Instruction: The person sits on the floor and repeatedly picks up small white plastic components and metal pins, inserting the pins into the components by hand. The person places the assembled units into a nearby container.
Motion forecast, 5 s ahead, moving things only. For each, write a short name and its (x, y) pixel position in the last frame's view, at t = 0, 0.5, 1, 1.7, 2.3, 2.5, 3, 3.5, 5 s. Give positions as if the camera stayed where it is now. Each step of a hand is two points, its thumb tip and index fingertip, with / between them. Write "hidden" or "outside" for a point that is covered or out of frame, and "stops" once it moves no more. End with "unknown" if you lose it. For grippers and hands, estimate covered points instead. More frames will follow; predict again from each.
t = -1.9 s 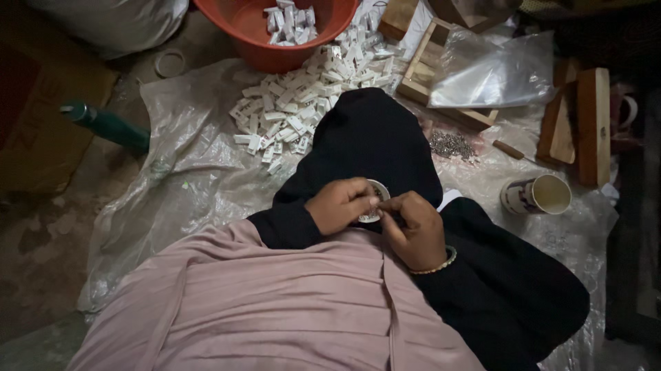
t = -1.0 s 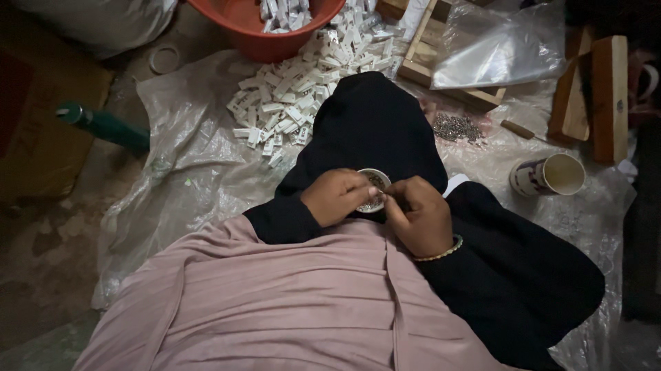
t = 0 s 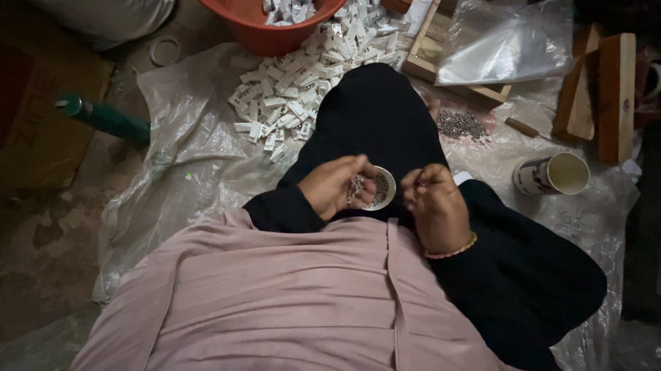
left hand: (360, 157)/(374, 174) (362, 153)/(385, 169) (379, 194)/(384, 188) (380, 191)/(377, 201) (377, 190)/(376, 193) (380, 189)/(379, 200) (375, 186)/(379, 191) (380, 194)/(379, 196) (380, 189)/(365, 194)
right hand: (420, 189)/(423, 180) (370, 207)/(378, 198) (389, 196)/(391, 186) (386, 199)/(389, 192) (387, 200)/(391, 195) (386, 201)/(389, 197) (390, 195)/(395, 190) (388, 198)/(392, 192) (389, 202)/(390, 194)

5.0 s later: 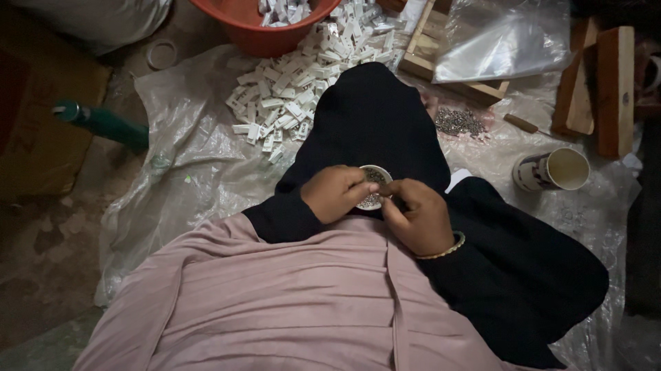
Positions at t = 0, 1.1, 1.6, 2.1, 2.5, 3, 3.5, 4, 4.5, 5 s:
left hand: (376, 188)/(361, 192) (371, 167)/(383, 174) (374, 169)/(386, 177) (376, 193)/(376, 190) (373, 189)/(374, 194) (375, 193)/(374, 194) (376, 198)/(376, 201) (375, 200)/(373, 205) (375, 201)/(373, 203) (374, 194)/(377, 196)
right hand: (386, 200)/(386, 192) (376, 203)/(377, 193) (378, 205)/(378, 193) (380, 199)/(387, 190) (381, 198)/(386, 189) (385, 203)/(386, 192) (603, 150)/(647, 132) outside (478, 133)/(484, 125) (381, 201)/(381, 187)

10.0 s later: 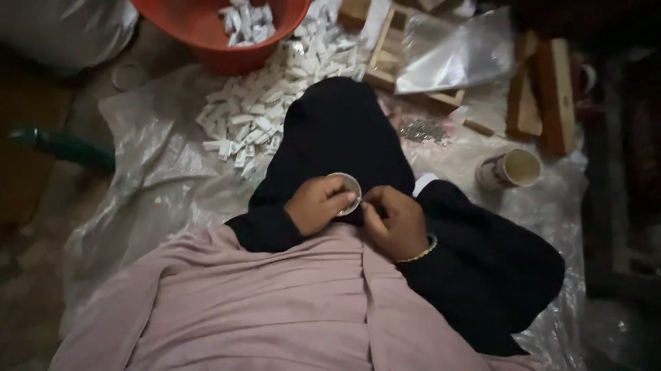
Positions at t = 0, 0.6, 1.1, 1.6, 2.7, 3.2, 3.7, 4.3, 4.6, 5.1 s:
small white cup of metal pins: (341, 194) (341, 194) (341, 194) (341, 194) (341, 194) (341, 194) (345, 200) (349, 206) (348, 207) (472, 165)
left hand: (352, 198)/(354, 200) (351, 199)/(353, 201) (351, 200)/(350, 202) (348, 208)/(342, 199) (349, 190)/(346, 195) (324, 163)/(346, 173) (336, 173)/(354, 183) (340, 201)/(316, 205) (334, 198)/(322, 205) (462, 152)/(444, 155)
right hand: (365, 207)/(368, 203) (363, 203)/(367, 197) (361, 204)/(365, 197) (358, 207)/(360, 199) (374, 197)/(375, 193) (354, 208)/(352, 200) (341, 211)/(338, 201) (372, 199)/(368, 196) (405, 201)/(402, 198) (566, 201)/(563, 201)

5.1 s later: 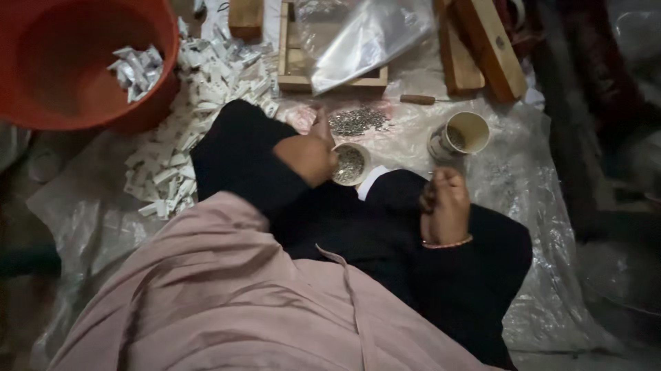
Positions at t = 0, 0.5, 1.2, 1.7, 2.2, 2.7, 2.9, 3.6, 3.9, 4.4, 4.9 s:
small white cup of metal pins: (349, 164) (374, 180) (364, 181) stops
left hand: (332, 155)/(320, 162) (364, 173)/(356, 176) (364, 176)/(353, 176) (374, 181)/(369, 177) (368, 175)/(362, 178) (369, 173)/(372, 180) (370, 175)/(368, 183) (366, 186)/(370, 179) (367, 176)/(372, 178) (365, 177)/(361, 179) (367, 178)/(365, 181)
right hand: (439, 173)/(437, 172) (435, 148)/(433, 148) (395, 171)/(397, 172) (377, 175)/(377, 175) (375, 179)/(374, 179) (376, 177)/(376, 174) (374, 179)/(374, 174) (371, 179)/(373, 177) stops

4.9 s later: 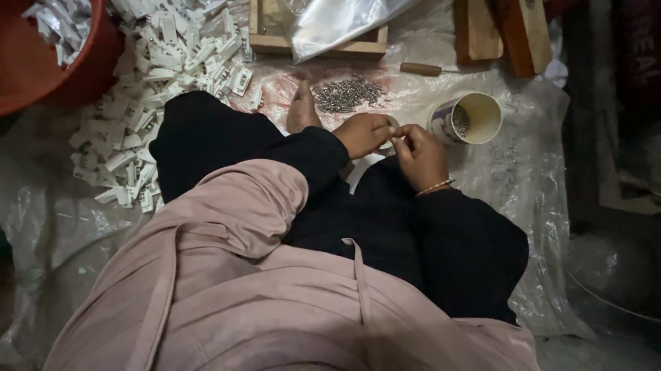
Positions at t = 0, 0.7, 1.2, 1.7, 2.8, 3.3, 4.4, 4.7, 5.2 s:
left hand: (393, 133)/(389, 135) (396, 132)/(389, 138) (394, 136)/(388, 135) (392, 134)/(386, 136) (384, 134)/(380, 128) (390, 139)/(383, 136) (409, 118)/(399, 136) (401, 130)/(389, 130) (398, 130)/(391, 127)
right hand: (394, 139)/(399, 136) (397, 137)/(400, 135) (395, 138)/(400, 136) (392, 140)/(396, 137) (461, 126)/(452, 120) (524, 119)/(503, 109) (394, 143)/(400, 127) (401, 132)/(404, 127) (402, 131)/(405, 128)

